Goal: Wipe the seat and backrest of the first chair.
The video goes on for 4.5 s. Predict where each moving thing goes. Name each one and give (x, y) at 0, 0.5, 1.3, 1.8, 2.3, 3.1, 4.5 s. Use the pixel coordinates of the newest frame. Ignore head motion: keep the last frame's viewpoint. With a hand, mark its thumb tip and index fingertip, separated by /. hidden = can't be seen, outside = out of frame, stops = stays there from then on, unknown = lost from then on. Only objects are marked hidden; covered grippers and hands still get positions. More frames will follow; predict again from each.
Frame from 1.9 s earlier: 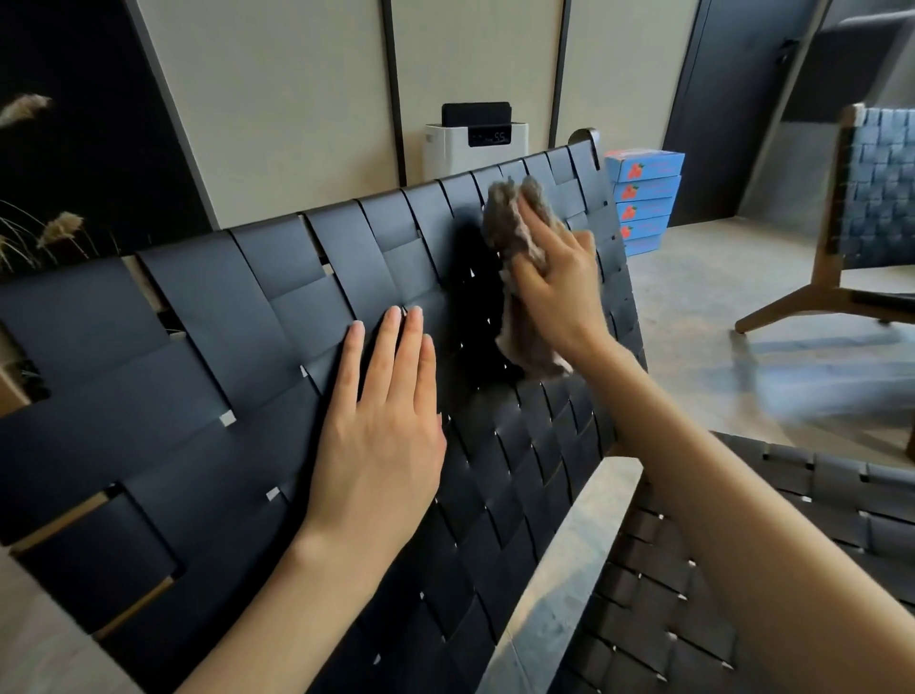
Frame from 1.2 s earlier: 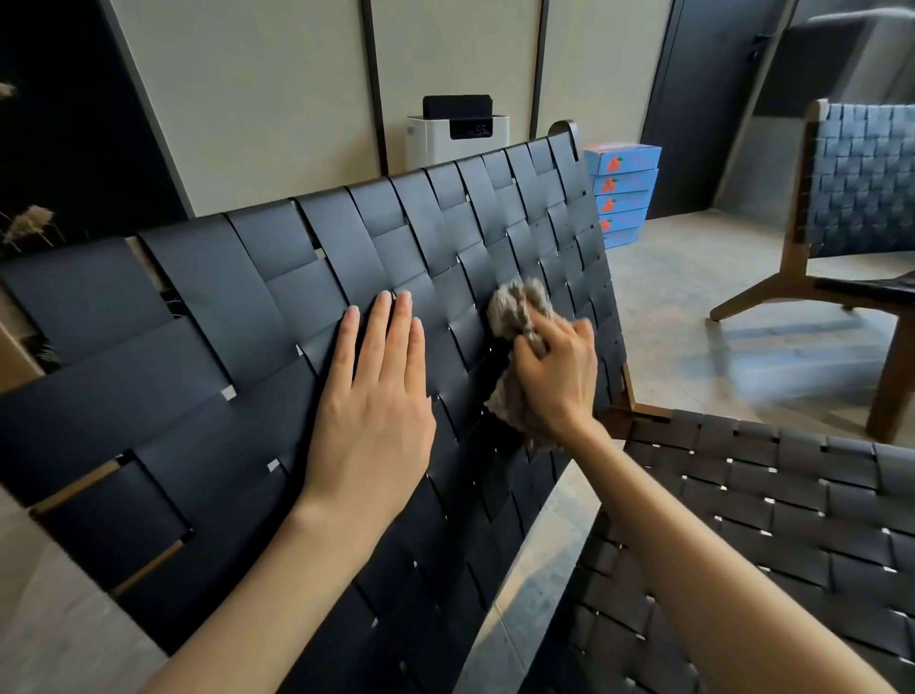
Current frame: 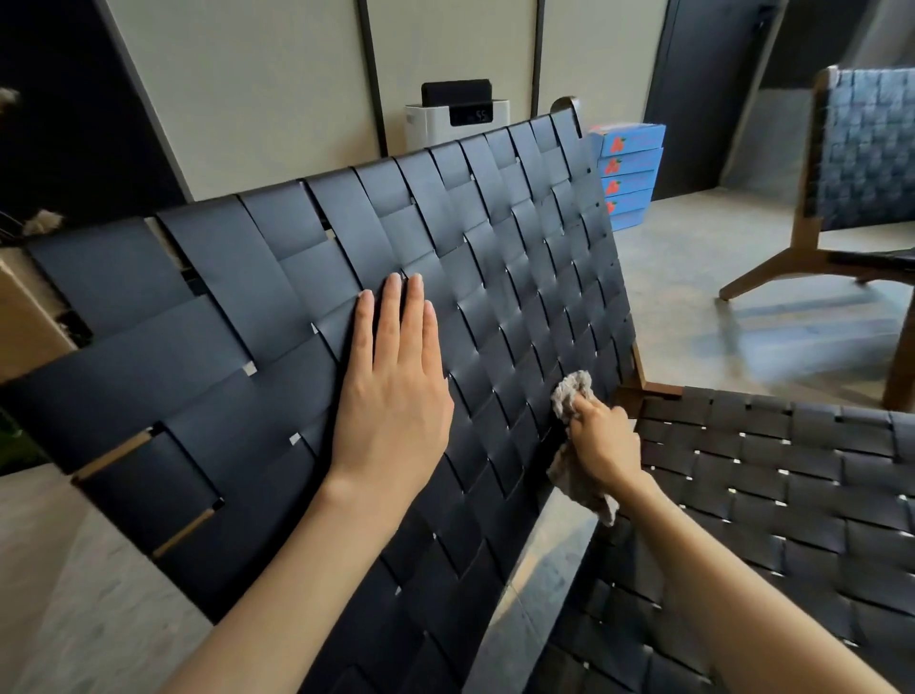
gray cleaning cloth: (570, 429) (503, 290) (498, 342) (508, 363) (540, 429) (519, 415) (564, 472)
left hand: (448, 360)/(421, 280) (447, 363)/(422, 285) (434, 435)/(438, 364) (455, 477)/(468, 403) (454, 486)/(468, 410) (457, 490)/(471, 412) (456, 493)/(469, 420)
right hand: (582, 416)/(573, 403) (496, 314)/(488, 284) (499, 371)/(496, 328) (488, 383)/(488, 335) (543, 439)/(535, 397) (526, 428)/(524, 384) (561, 493)/(566, 459)

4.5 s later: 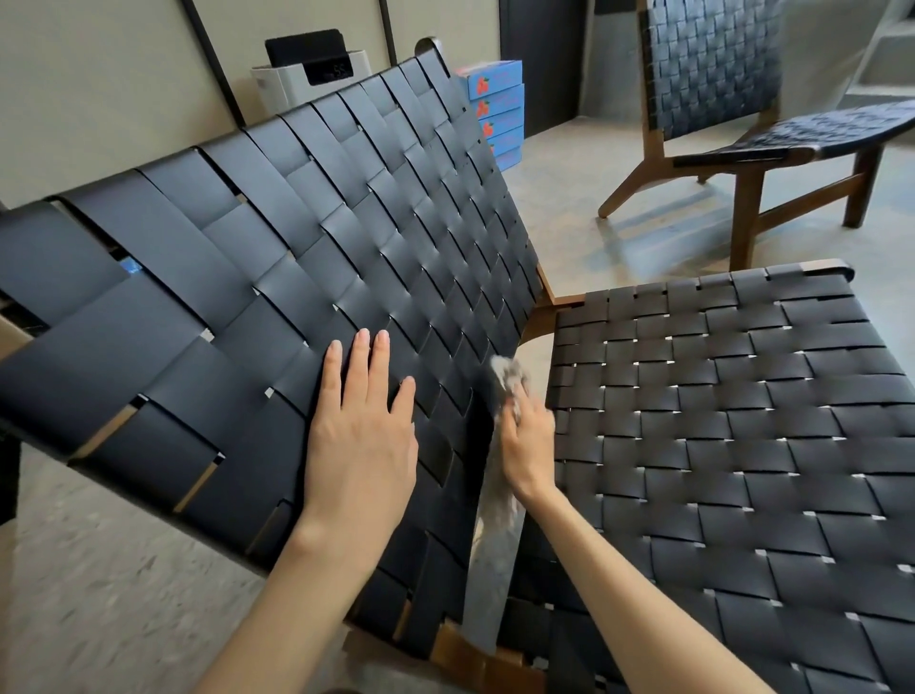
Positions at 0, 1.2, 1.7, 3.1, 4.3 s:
gray cleaning cloth: (506, 384) (424, 355) (286, 432) (481, 586) hidden
left hand: (423, 412)/(418, 350) (312, 545)/(271, 447) (289, 585)/(249, 494) (274, 666)/(254, 520) unknown
right hand: (508, 400)/(506, 373) (373, 389)/(375, 336) (240, 416)/(232, 358) (503, 597)/(450, 527) unknown

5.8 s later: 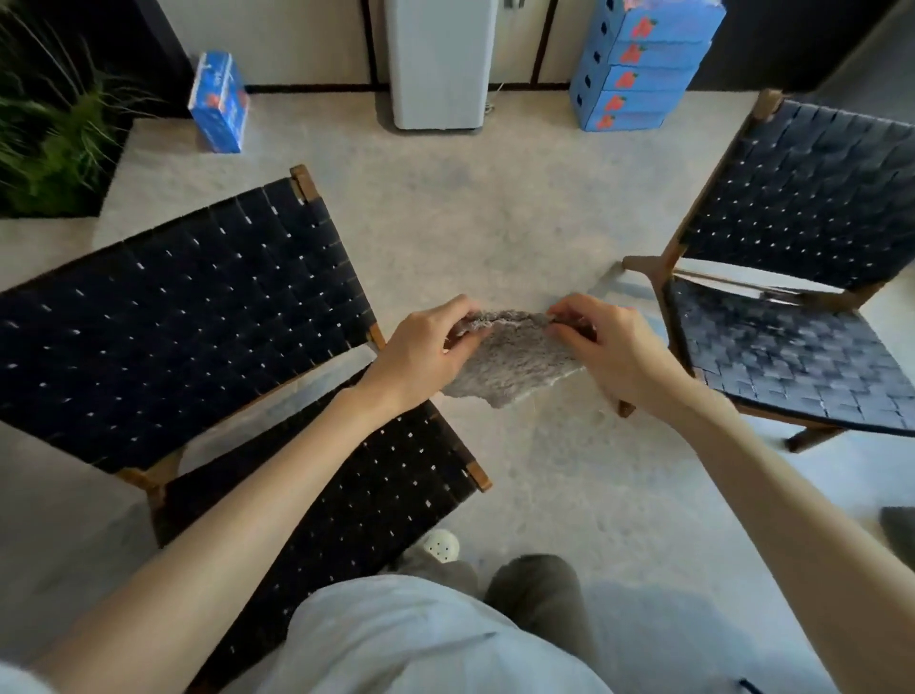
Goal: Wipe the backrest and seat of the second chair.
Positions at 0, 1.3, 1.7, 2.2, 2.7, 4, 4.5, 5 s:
gray cleaning cloth: (510, 355) (418, 226) (371, 212) (305, 214) (286, 215) (321, 289) (259, 254) (303, 332)
left hand: (487, 332)/(481, 326) (402, 218)/(395, 213) (374, 218)/(317, 223) (285, 214)/(266, 217) (281, 206)/(255, 197) (307, 287)/(300, 282) (249, 243)/(235, 231) (295, 330)/(289, 321)
right hand: (550, 325)/(547, 322) (435, 201)/(394, 160) (390, 206)/(372, 194) (311, 192)/(305, 183) (284, 196)/(277, 190) (321, 271)/(316, 267) (273, 245)/(260, 226) (321, 326)/(300, 317)

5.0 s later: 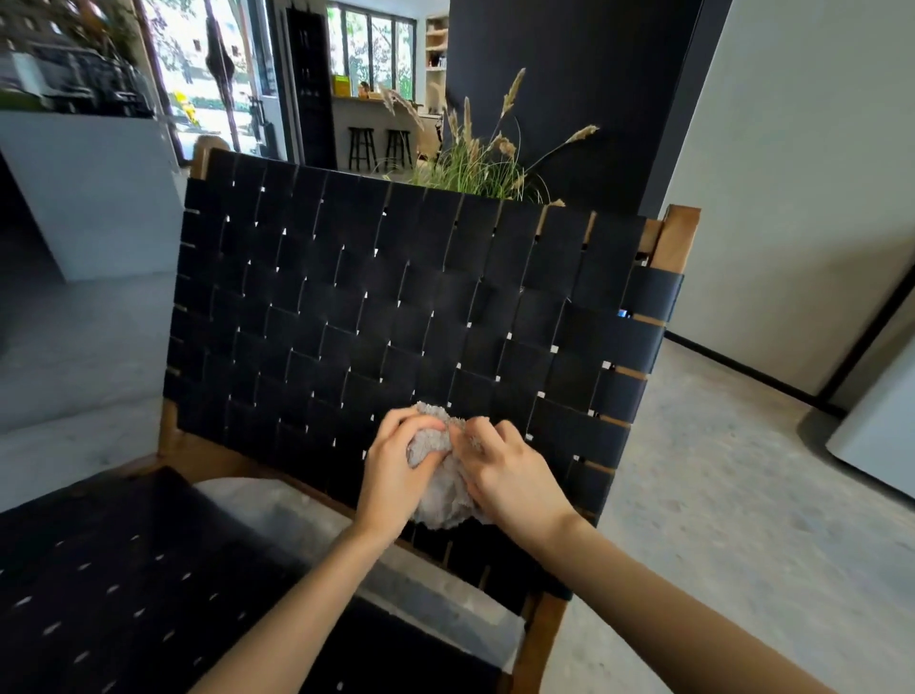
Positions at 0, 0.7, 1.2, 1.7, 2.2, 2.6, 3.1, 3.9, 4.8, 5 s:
gray cleaning cloth: (443, 467) (471, 256) (426, 421) (488, 273) (458, 400) (515, 282) (472, 425) (585, 303) (411, 444) (413, 445)
left hand: (440, 452)/(445, 429) (460, 224)/(460, 198) (419, 408)/(427, 389) (477, 268)/(477, 221) (446, 391)/(461, 357) (493, 267)/(499, 221) (458, 413)/(469, 380) (558, 295)/(576, 258) (384, 427)/(393, 391) (392, 437)/(403, 403)
right hand: (476, 491)/(465, 442) (506, 244)/(489, 198) (461, 449)/(460, 423) (533, 264)/(526, 219) (488, 402)/(482, 380) (552, 266)/(549, 221) (505, 429)/(497, 391) (624, 300)/(607, 258) (439, 427)/(419, 394) (435, 429)/(416, 408)

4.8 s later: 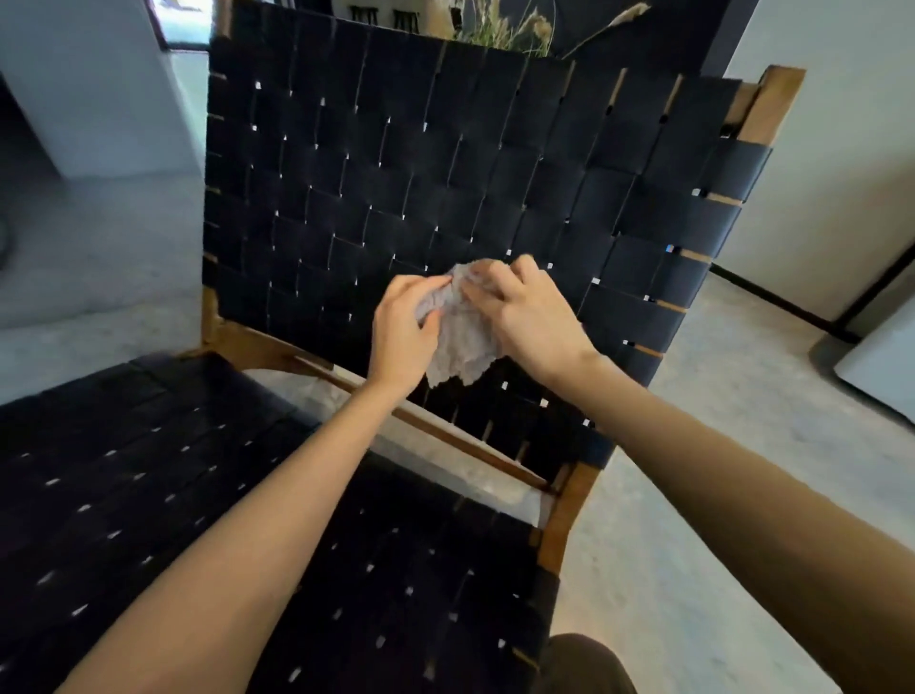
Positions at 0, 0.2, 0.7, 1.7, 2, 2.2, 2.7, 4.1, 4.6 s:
gray cleaning cloth: (462, 326) (461, 330) (455, 426) (453, 298) (476, 165) (539, 179) (605, 197) (526, 253) (480, 258)
left hand: (435, 309)/(445, 275) (440, 322)/(451, 290) (437, 404)/(453, 378) (423, 266)/(454, 244) (445, 134)/(455, 94) (526, 150)/(526, 116) (489, 229)/(492, 178) (371, 471)/(370, 425) (366, 491)/(362, 456)
right hand: (491, 310)/(473, 277) (484, 314)/(464, 294) (481, 406)/(456, 384) (501, 312)/(473, 265) (525, 183)/(503, 132) (586, 187)/(581, 149) (554, 225)/(564, 148) (493, 278)/(483, 222) (460, 279)/(439, 231)

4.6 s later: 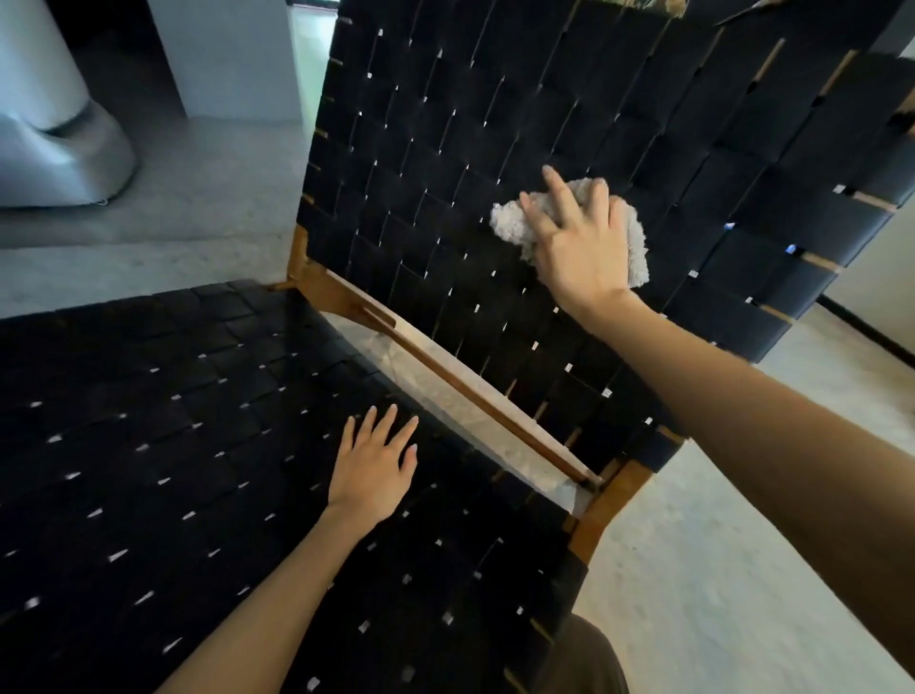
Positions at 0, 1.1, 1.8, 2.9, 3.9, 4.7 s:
gray cleaning cloth: (569, 233) (621, 442) (612, 440) (903, 294) (766, 333) (626, 516)
left hand: (413, 442)/(414, 409) (489, 476)/(485, 441) (492, 474)/(474, 436) (631, 523)/(584, 479) (697, 460)/(694, 385) (573, 554)/(558, 536)
right hand: (544, 252)/(532, 199) (596, 467)/(574, 428) (591, 472)/(571, 435) (910, 308)/outside (746, 359)/(784, 300) (621, 529)/(632, 494)

